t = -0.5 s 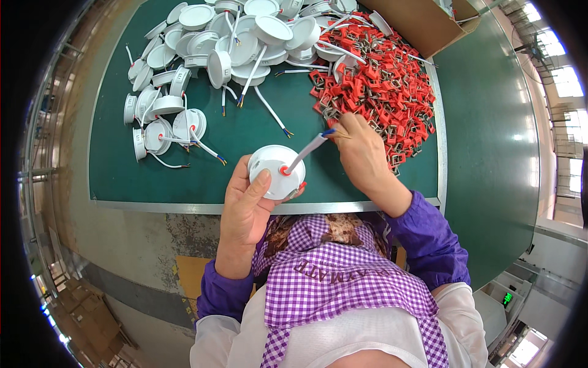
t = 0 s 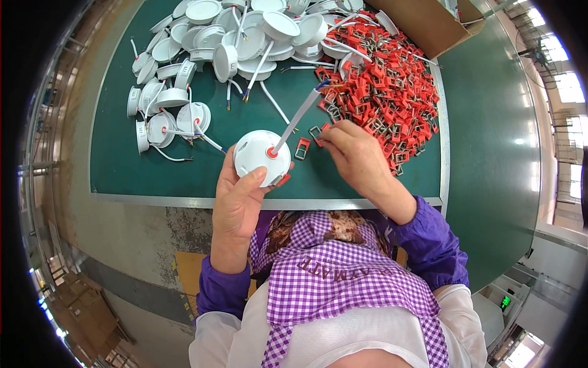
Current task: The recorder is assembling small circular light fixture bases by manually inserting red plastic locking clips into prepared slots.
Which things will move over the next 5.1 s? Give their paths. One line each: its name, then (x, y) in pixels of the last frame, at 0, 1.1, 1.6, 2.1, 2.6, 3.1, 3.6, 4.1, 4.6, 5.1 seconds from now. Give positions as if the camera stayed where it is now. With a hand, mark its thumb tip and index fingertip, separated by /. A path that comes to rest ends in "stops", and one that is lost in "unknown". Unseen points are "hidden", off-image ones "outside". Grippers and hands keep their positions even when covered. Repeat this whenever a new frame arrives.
white round light fixture with cable: (262, 158) (289, 164) (297, 158) (304, 159) (316, 151) (339, 18) hidden hidden hidden hidden
white round light fixture with cable: hidden hidden hidden hidden outside outside (350, 9) outside hidden hidden
red clip with metal spring: (318, 135) (306, 146) (317, 141) (323, 134) (333, 127) hidden hidden hidden hidden hidden
left hand: (261, 169)/(255, 137) (300, 168)/(290, 156) (310, 165)/(300, 151) (318, 168)/(308, 153) (332, 163)/(326, 145) (306, 124)/(285, 92) (301, 128)/(297, 115) (308, 128)/(306, 118) (302, 124)/(300, 116) (303, 121)/(302, 114)
right hand: (327, 145)/(325, 138) (321, 159)/(320, 147) (332, 166)/(323, 149) (333, 154)/(336, 128) (341, 147)/(340, 118) (384, 43)/(380, 62) outside outside (362, 1)/outside outside/(359, 1)

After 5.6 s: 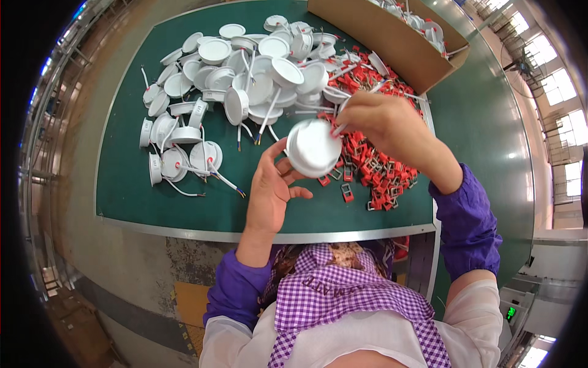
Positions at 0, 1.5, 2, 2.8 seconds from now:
white round light fixture with cable: (313, 147) (291, 197) (294, 194) (289, 224)
red clip with metal spring: (323, 179) (322, 179) (314, 181) (313, 208)
left hand: (265, 158)/(291, 142) (301, 198)/(287, 183) (308, 197)/(290, 181) (302, 233)/(286, 212)
right hand: (356, 128)/(345, 122) (328, 178)/(331, 173) (323, 194)/(324, 185) (315, 229)/(317, 194)

